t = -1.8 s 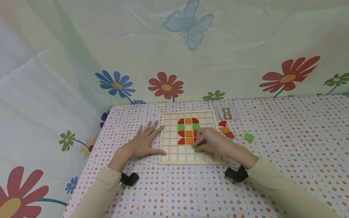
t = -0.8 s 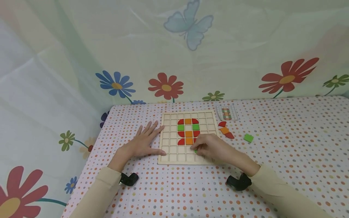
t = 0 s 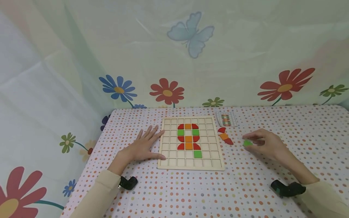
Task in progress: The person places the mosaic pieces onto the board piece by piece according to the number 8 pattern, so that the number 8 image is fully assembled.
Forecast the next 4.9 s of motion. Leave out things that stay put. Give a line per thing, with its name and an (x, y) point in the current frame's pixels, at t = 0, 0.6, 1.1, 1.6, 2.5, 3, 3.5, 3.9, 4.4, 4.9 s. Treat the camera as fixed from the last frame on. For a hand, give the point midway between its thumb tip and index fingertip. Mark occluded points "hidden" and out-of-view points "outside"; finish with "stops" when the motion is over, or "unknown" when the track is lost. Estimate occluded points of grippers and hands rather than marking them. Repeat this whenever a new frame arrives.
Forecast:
green square mosaic tile: (248, 143) (248, 143) (248, 144) (212, 142) (180, 154) stops
right hand: (252, 143) (255, 144) (255, 145) (217, 144) (185, 155) (186, 154) (186, 154) (187, 154) (187, 155) (213, 149)

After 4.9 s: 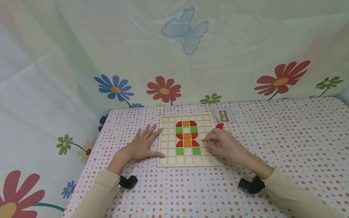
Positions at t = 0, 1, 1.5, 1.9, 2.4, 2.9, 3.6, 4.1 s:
red quarter-circle mosaic tile: (227, 137) (227, 136) (230, 138) (228, 140) (202, 144) (183, 154) (181, 159) (180, 159)
right hand: (211, 145) (234, 138) (236, 140) (231, 142) (207, 147) (189, 155) (186, 158) (188, 158)

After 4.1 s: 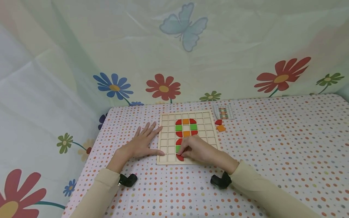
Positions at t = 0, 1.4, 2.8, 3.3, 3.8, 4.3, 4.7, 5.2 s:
orange square mosaic tile: (221, 128) (222, 129) (191, 150) (188, 157) stops
right hand: (187, 156) (228, 131) (197, 152) (192, 158) (192, 159) (193, 158) (198, 147) (224, 124)

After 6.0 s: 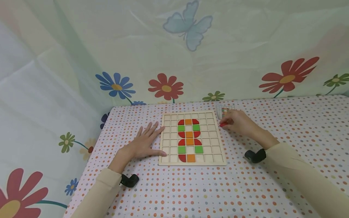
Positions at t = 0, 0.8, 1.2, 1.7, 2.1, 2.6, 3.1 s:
red quarter-circle mosaic tile: (223, 124) (218, 139) (211, 145) (199, 157) (199, 158) (199, 158) hidden
right hand: (229, 126) (222, 143) (213, 148) (203, 156) stops

